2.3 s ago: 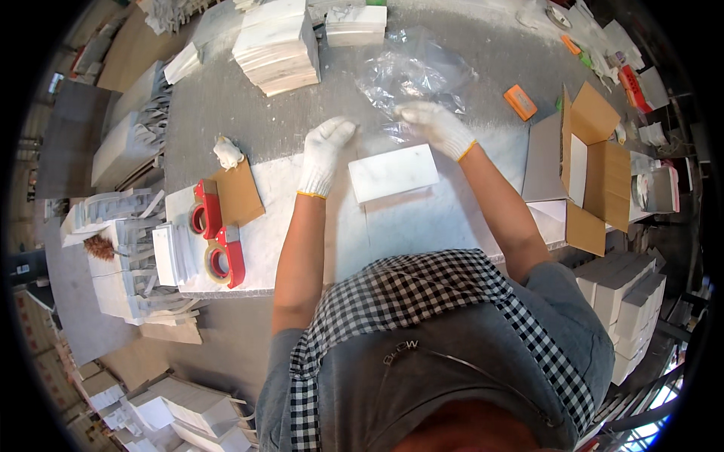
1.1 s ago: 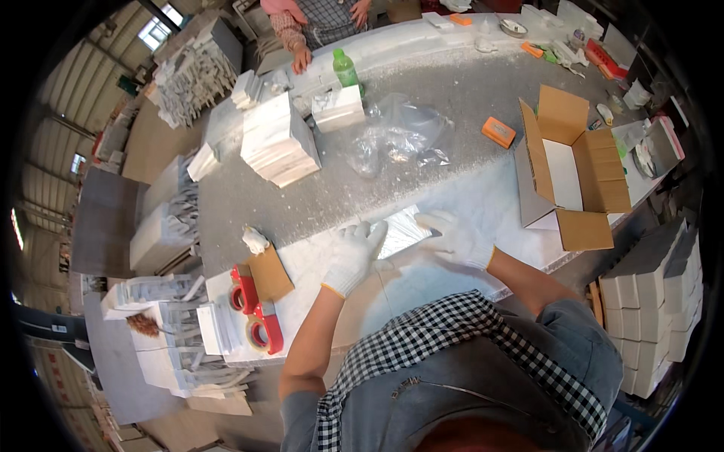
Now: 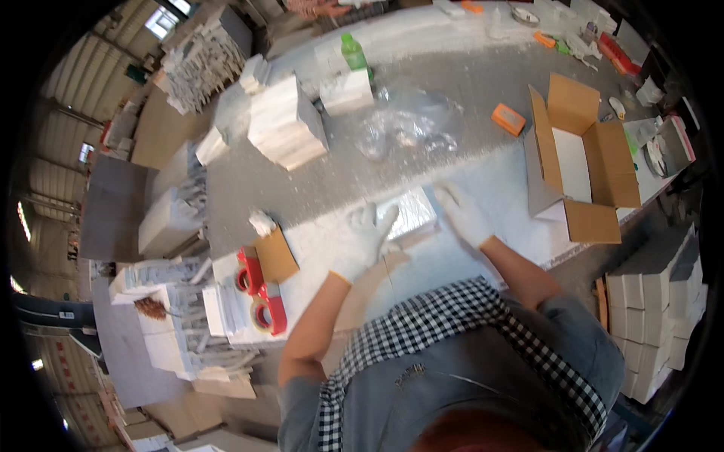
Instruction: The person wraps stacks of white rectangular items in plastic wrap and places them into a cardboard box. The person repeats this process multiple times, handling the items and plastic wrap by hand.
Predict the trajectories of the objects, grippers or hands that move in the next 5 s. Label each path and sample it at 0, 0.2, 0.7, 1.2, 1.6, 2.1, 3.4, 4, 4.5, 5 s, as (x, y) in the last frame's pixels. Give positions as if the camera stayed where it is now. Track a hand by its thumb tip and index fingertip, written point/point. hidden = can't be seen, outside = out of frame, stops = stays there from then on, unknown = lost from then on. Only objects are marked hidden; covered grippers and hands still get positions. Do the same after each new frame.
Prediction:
plastic-wrapped stack of white tiles: (405, 215) (403, 217) (401, 227) (406, 243) (411, 258) (403, 259) (594, 145) (575, 137) (565, 135) (574, 138)
left hand: (395, 244)/(393, 206) (378, 223)/(360, 198) (389, 229)/(375, 220) (408, 275)/(361, 236) (415, 290)/(372, 243) (400, 290)/(358, 238) (577, 155)/(565, 105) (554, 158)/(546, 108) (548, 156)/(545, 123) (531, 126)/(519, 114)
right hand: (439, 195)/(437, 185) (415, 182)/(422, 169) (407, 211)/(411, 199) (429, 260)/(426, 205) (438, 286)/(436, 219) (443, 278)/(417, 225) (615, 178)/(610, 123) (594, 168)/(587, 117) (582, 167)/(575, 144) (581, 177)/(574, 160)

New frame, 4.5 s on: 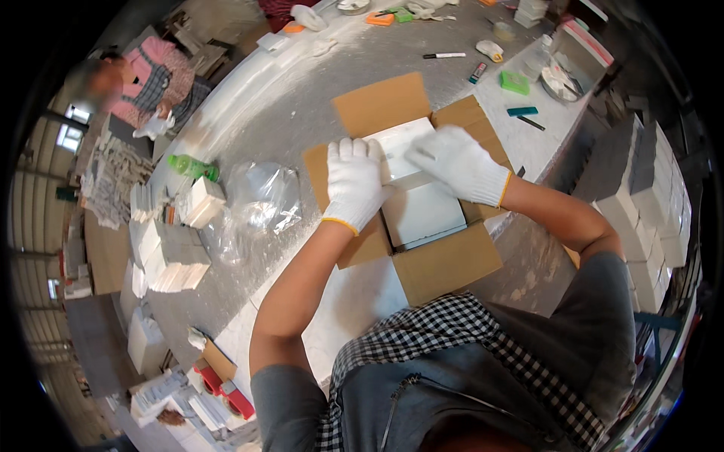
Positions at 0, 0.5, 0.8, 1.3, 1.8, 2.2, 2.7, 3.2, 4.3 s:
long clear plastic sheet: (247, 220) (247, 220) (252, 219) (244, 231) (253, 260) (230, 284) (224, 300) (221, 356) (207, 359)
left hand: (390, 184)/(371, 149) (327, 191)/(312, 181) (250, 232)/(220, 252) (235, 256)/(232, 255) (252, 299)/(246, 296) (238, 315)/(226, 311) (189, 411)/(189, 405) (181, 432)/(182, 426) (159, 428)/(157, 423)
right hand: (436, 177)/(416, 156) (431, 198)/(415, 182) (424, 211)/(405, 189) (371, 327)/(345, 300) (246, 245)/(265, 241) (225, 290)/(225, 284) (306, 176)/(309, 173) (256, 267)/(240, 239) (242, 350)/(241, 342)

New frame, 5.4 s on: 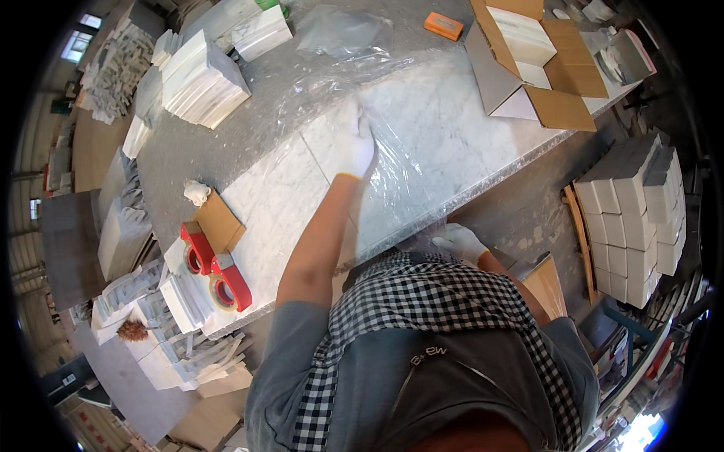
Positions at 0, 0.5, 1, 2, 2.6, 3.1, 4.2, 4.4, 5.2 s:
long clear plastic sheet: (390, 153) (386, 133) (390, 117) (353, 103) (363, 107) (401, 150) (402, 170) (402, 170) (361, 106)
grey-veined white marble tile: hidden hidden (249, 24) (243, 29) (293, 68) (349, 119) (369, 146) (372, 145) (380, 143)
left hand: (366, 119)/(358, 100) (407, 157)/(395, 139) (411, 161)/(397, 136) (412, 163)/(392, 136) (415, 168)/(398, 138) (416, 167)/(400, 139) (375, 184)/(369, 179) (372, 175)/(351, 156) (336, 115)/(330, 110)
right hand: (436, 242)/(437, 241) (426, 231)/(428, 219) (400, 152)/(390, 141) (262, 29)/(251, 16) (257, 30)/(251, 20) (354, 129)/(351, 107) (386, 156)/(362, 125) (386, 158)/(363, 126) (376, 93)/(374, 91)

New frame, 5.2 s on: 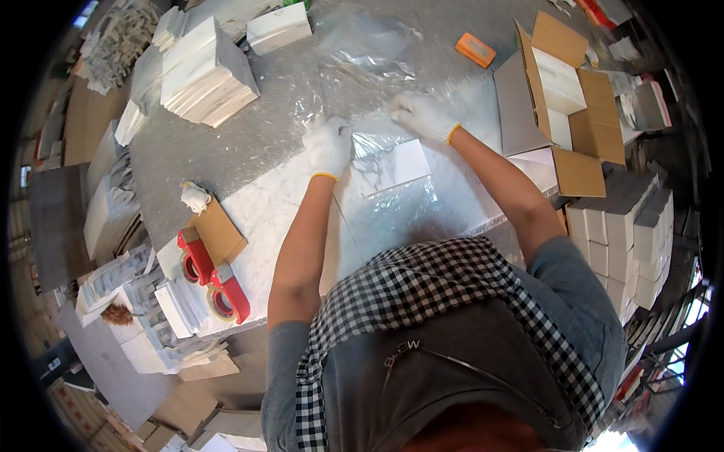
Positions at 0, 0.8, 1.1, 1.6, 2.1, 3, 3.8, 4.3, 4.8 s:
long clear plastic sheet: (379, 127) (399, 184) (401, 187) (408, 189) (387, 150) (368, 125) (427, 203) (408, 218) (408, 218)
grey-veined white marble tile: (393, 167) (391, 169) (391, 169) (392, 171) (393, 176) (403, 182) (391, 184) hidden hidden
white marble tile: hidden hidden hidden hidden (265, 23) (267, 25) (383, 165) (388, 181) (389, 174)
left hand: (351, 131)/(345, 124) (372, 195)/(373, 190) (376, 198)/(372, 196) (401, 205)/(391, 190) (424, 206)/(422, 176) (428, 209)/(422, 177) (416, 221)/(410, 198) (377, 198)/(351, 195) (374, 193)/(349, 190)
right hand: (396, 115)/(394, 110) (424, 173)/(414, 176) (427, 181)/(417, 180) (430, 188)/(421, 185) (398, 125)/(394, 110) (284, 37)/(272, 6) (399, 177)/(374, 134) (404, 190)/(377, 148) (406, 146)/(408, 116)

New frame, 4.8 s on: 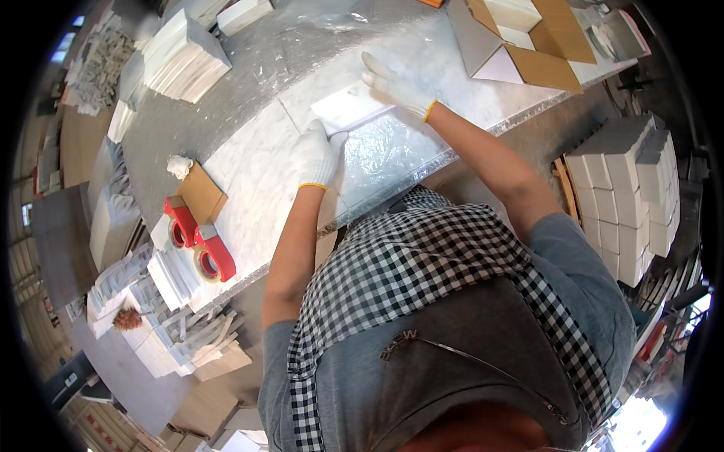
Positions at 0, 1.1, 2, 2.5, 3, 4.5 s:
long clear plastic sheet: (379, 153) (382, 161) (369, 101) (320, 55) (325, 60) (330, 59)
white marble tile: (351, 107) (365, 97) (342, 94) (342, 94) (342, 94) hidden
white marble tile: (243, 11) (243, 11) (243, 11) (243, 11) (243, 11) (345, 106)
left hand: (343, 135)/(320, 137) (358, 124)/(345, 80) (351, 103)/(338, 88) (326, 81)/(326, 85) (326, 81)/(328, 87) (320, 72)/(321, 83)
right hand: (361, 79)/(365, 58) (417, 198)/(408, 197) (379, 28)/(361, 44) outside outside (370, 124)/(342, 86)

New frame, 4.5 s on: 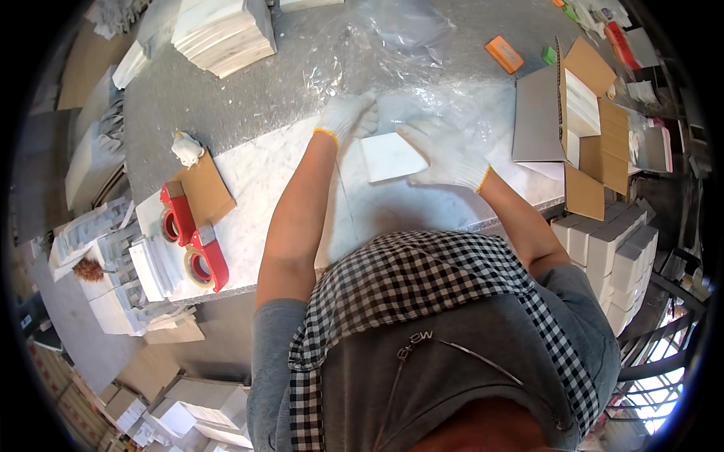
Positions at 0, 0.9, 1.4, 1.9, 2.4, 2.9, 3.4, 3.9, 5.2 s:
long clear plastic sheet: (390, 85) (414, 54) (449, 230) (416, 202) (402, 192) (404, 119) (403, 126) (424, 186) (459, 204)
white marble tile: hidden outside outside outside outside outside outside (394, 121) (405, 149)
left hand: (375, 95)/(373, 107) (399, 7)/(400, 12) (436, 290)/(434, 278) (421, 254)/(423, 254) (417, 223)/(411, 218) (414, 226)/(412, 230) (417, 227)/(415, 232) (420, 224)/(418, 225) (432, 233)/(438, 225)
right hand: (415, 180)/(400, 128) (413, 80)/(402, 70) (474, 228)/(459, 222) (442, 243)/(439, 244) (399, 64)/(397, 55) (321, 7)/outside (320, 6)/outside (407, 142)/(395, 88) (454, 169)/(437, 139)

